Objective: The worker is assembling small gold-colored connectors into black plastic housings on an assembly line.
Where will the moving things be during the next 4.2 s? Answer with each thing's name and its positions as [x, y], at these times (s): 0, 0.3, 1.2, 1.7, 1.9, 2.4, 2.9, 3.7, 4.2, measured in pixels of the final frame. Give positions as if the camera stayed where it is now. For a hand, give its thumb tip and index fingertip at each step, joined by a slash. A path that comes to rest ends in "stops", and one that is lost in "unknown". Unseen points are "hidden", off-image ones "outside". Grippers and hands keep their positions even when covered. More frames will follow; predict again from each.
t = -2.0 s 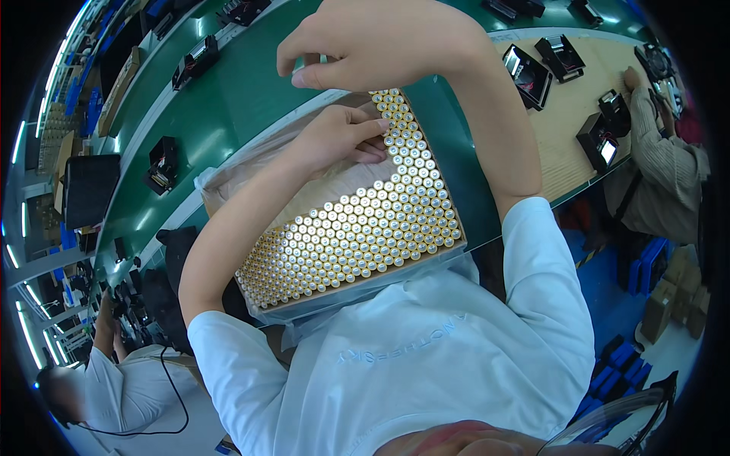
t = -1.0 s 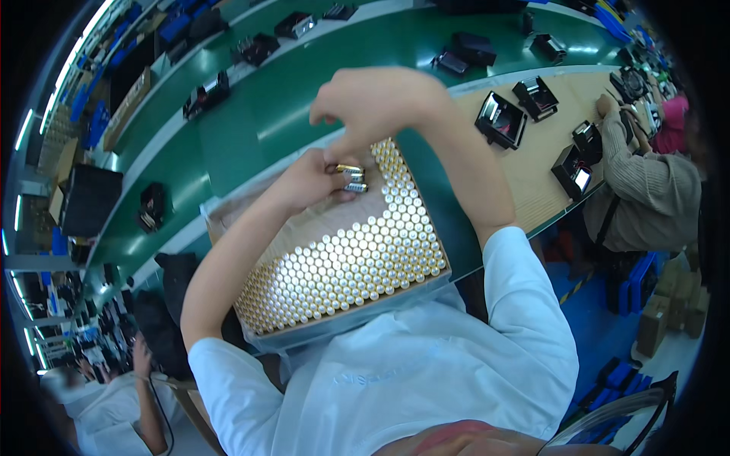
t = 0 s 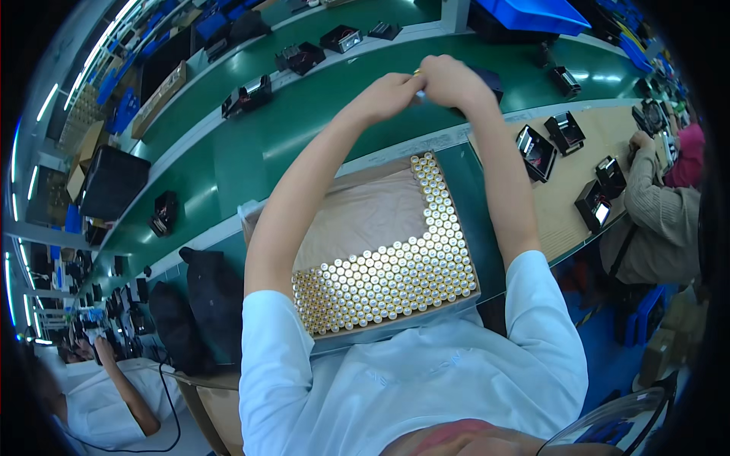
black plastic housing with battery holder: [488, 83] [488, 83] [335, 107] [307, 130] [297, 133] [274, 146] [249, 165] [234, 181] [224, 185]
bunch of gold batteries: [419, 80] [471, 45] [343, 88] [318, 92] [317, 95] [274, 110] [237, 139] [230, 150] [234, 131]
left hand: [415, 87]/[415, 98] [431, 102]/[431, 99] [324, 108]/[318, 94] [304, 117]/[290, 98] [304, 114]/[303, 107] [247, 119]/[258, 115] [223, 147]/[223, 142] [222, 147]/[216, 142] [231, 145]/[227, 134]
right hand: [424, 95]/[425, 92] [466, 52]/[474, 59] [332, 95]/[335, 105] [307, 103]/[304, 102] [305, 104]/[298, 96] [266, 120]/[279, 112] [235, 147]/[248, 141] [215, 155]/[220, 148] [216, 135]/[220, 130]

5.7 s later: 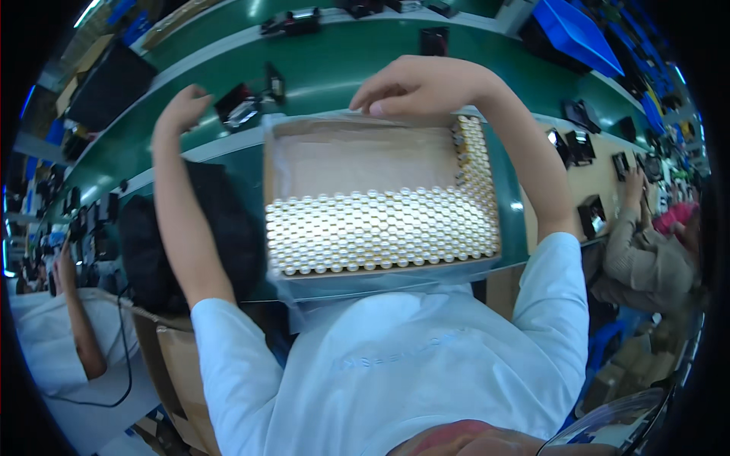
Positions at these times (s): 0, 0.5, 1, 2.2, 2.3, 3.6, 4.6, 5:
black plastic housing with battery holder: [433, 43] [433, 43] [433, 43] [433, 43] [433, 43] [296, 66] [263, 86] [260, 78]
bunch of gold batteries: hidden [471, 170] hidden [485, 146] [488, 144] [358, 44] [287, 51] [262, 56]
left hand: [206, 101]/[203, 101] [210, 155]/[202, 161] [265, 106]/[254, 102] [319, 34]/[313, 30] [320, 33]/[315, 29] [296, 40]/[303, 38] [286, 41]/[291, 42] [289, 45]/[291, 43]
right hand: [377, 106]/[365, 104] [466, 136]/[454, 138] [460, 184]/[465, 181] [452, 158]/[467, 160] [457, 154]/[470, 157] [344, 35]/[360, 47] [277, 47]/[280, 42] [278, 24]/[285, 22]

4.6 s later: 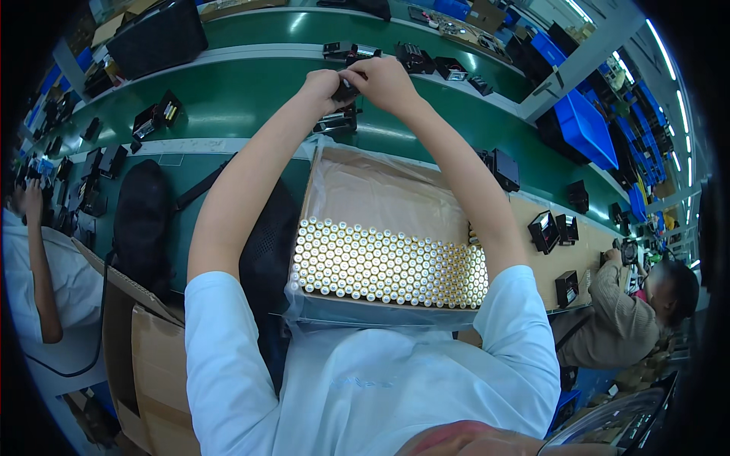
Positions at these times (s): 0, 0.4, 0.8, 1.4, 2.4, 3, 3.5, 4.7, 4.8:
black plastic housing with battery holder: [340, 107] [342, 99] [348, 101] [341, 100] [202, 105] stops
black plastic housing with battery holder: [502, 169] [502, 169] [502, 169] [502, 169] [399, 121] [402, 124] [393, 121] [379, 115] [378, 119]
bunch of gold batteries: [385, 85] [350, 78] [362, 80] [355, 88] [195, 97] stops
bunch of gold batteries: hidden hidden hidden hidden [478, 206] [481, 207] [480, 194] [399, 99] [390, 97]
left hand: [349, 72]/[350, 74] [351, 77]/[350, 75] [357, 86]/[344, 75] [338, 90]/[328, 65] [389, 99]/[385, 82] [388, 106]/[381, 92] [385, 111]/[378, 96] [379, 90]/[382, 94] [377, 89]/[378, 91]
right hand: [346, 75]/[348, 71] [355, 54]/[357, 54] [349, 56]/[356, 61] [379, 114]/[374, 88] [495, 211]/[478, 204] [495, 209]/[478, 203] [489, 191]/[477, 188] [398, 104]/[396, 94] [391, 103]/[392, 93]

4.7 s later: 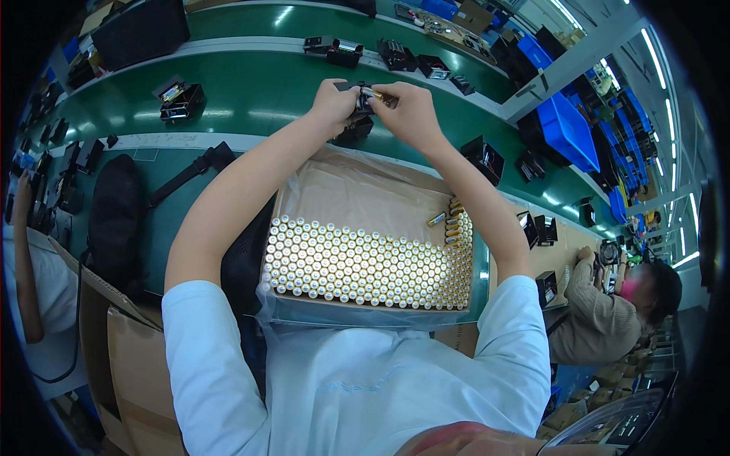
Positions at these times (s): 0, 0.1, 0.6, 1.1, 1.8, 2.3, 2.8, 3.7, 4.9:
black plastic housing with battery holder: [356, 112] [354, 116] [349, 112] [350, 108] [339, 98] [337, 97] [323, 106] [288, 105] [288, 105]
black plastic housing with battery holder: [482, 160] [482, 160] [482, 160] [482, 160] [482, 160] [482, 160] [482, 160] [376, 123] [361, 116]
bunch of gold batteries: [378, 96] [369, 93] [368, 87] [355, 99] [338, 90] [334, 87] hidden hidden hidden
gold battery: [437, 219] [437, 219] [437, 219] [437, 219] [437, 219] [437, 219] [437, 219] [380, 133] hidden
left hand: [358, 86]/[361, 90] [356, 85]/[357, 87] [354, 84]/[354, 85] [362, 93]/[346, 83] [341, 96]/[327, 71] [334, 84]/[324, 70] [316, 89]/[310, 66] [357, 109]/[352, 95] [347, 82]/[335, 77]
right hand: [376, 101]/[376, 90] [369, 100]/[371, 89] [378, 68]/[379, 65] [359, 67]/[362, 67] [348, 76]/[343, 89] [349, 80]/[354, 96] [357, 87]/[358, 91] [381, 145]/[388, 151] [477, 228]/[457, 225]

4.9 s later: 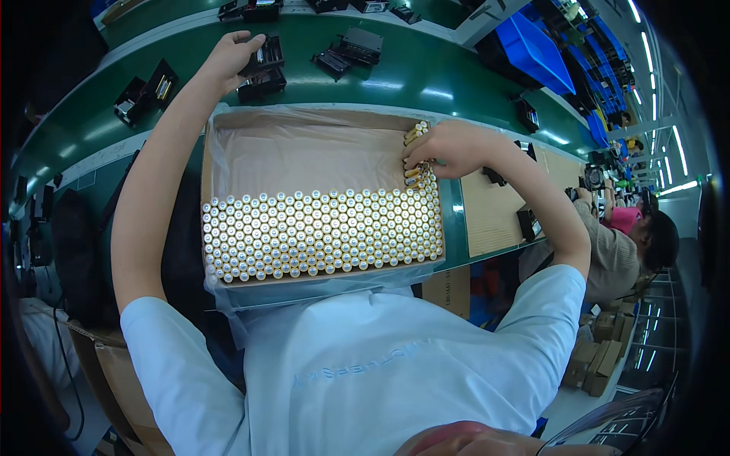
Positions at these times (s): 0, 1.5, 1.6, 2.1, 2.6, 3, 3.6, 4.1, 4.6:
black plastic housing with battery holder: [262, 67] [182, 70] [185, 66] [160, 71] [150, 76] [146, 98] [102, 120] stops
black plastic housing with battery holder: [350, 51] [350, 51] [350, 51] [350, 51] [350, 51] [350, 51] [245, 67] [235, 69] [236, 67]
bunch of gold batteries: [415, 163] [230, 42] [232, 45] [184, 49] [170, 60] [149, 72] [94, 114] stops
bunch of gold batteries: hidden hidden hidden hidden [406, 147] [406, 147] [406, 147] [389, 153] [382, 154]
left hand: [263, 36]/[252, 35] [241, 46]/[228, 36] [238, 47]/[225, 34] [182, 62]/[177, 41] [165, 65]/[161, 48] [155, 57]/[155, 42] [243, 43]/[243, 29] [245, 51]/[243, 33] [241, 47]/[237, 37]
right hand: [440, 164]/[417, 164] [238, 29]/[251, 35] [235, 31]/[241, 44] [211, 51]/[217, 57] [187, 71]/[192, 57] [212, 74]/[190, 55] [357, 101]/[354, 92] [392, 158]/[394, 147] [385, 164]/[395, 156]

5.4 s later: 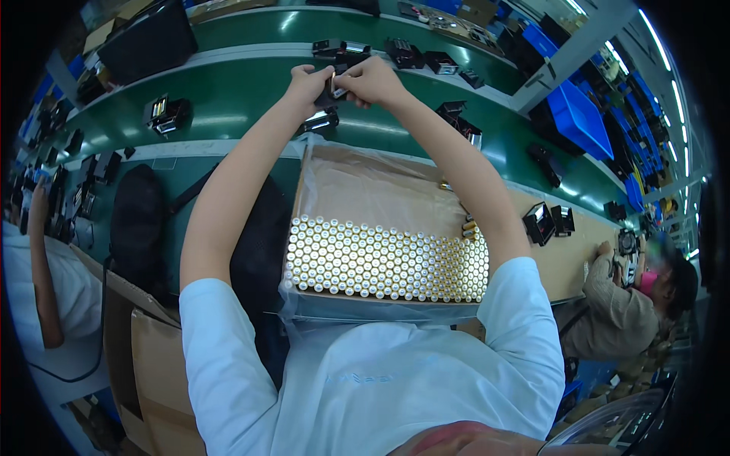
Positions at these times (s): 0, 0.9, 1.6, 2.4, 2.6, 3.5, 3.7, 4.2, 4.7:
black plastic housing with battery holder: [325, 103] [312, 100] [301, 94] [223, 108] stops
black plastic housing with battery holder: [461, 124] [461, 124] [461, 124] [461, 124] [355, 117] [339, 109] [336, 106] [341, 110] [343, 107]
bunch of gold batteries: [340, 85] [333, 84] [312, 85] hidden hidden hidden hidden hidden hidden
bunch of gold batteries: hidden hidden hidden [464, 196] [463, 196] [444, 194] [449, 194] [419, 155] [359, 84]
left hand: [337, 71]/[326, 69] [329, 68]/[331, 73] [315, 90]/[300, 69] [326, 109]/[339, 97] [322, 110]/[329, 101] [332, 90]/[326, 90] [334, 88]/[333, 85] [346, 90]/[343, 81] [345, 77]/[346, 79]
right hand: [335, 87]/[343, 94] [332, 71]/[334, 68] [313, 70]/[313, 75] [404, 133]/[399, 126] [469, 198]/[472, 189] [446, 204]/[451, 191] [448, 206]/[455, 197] [418, 163]/[427, 166] [346, 85]/[349, 94]

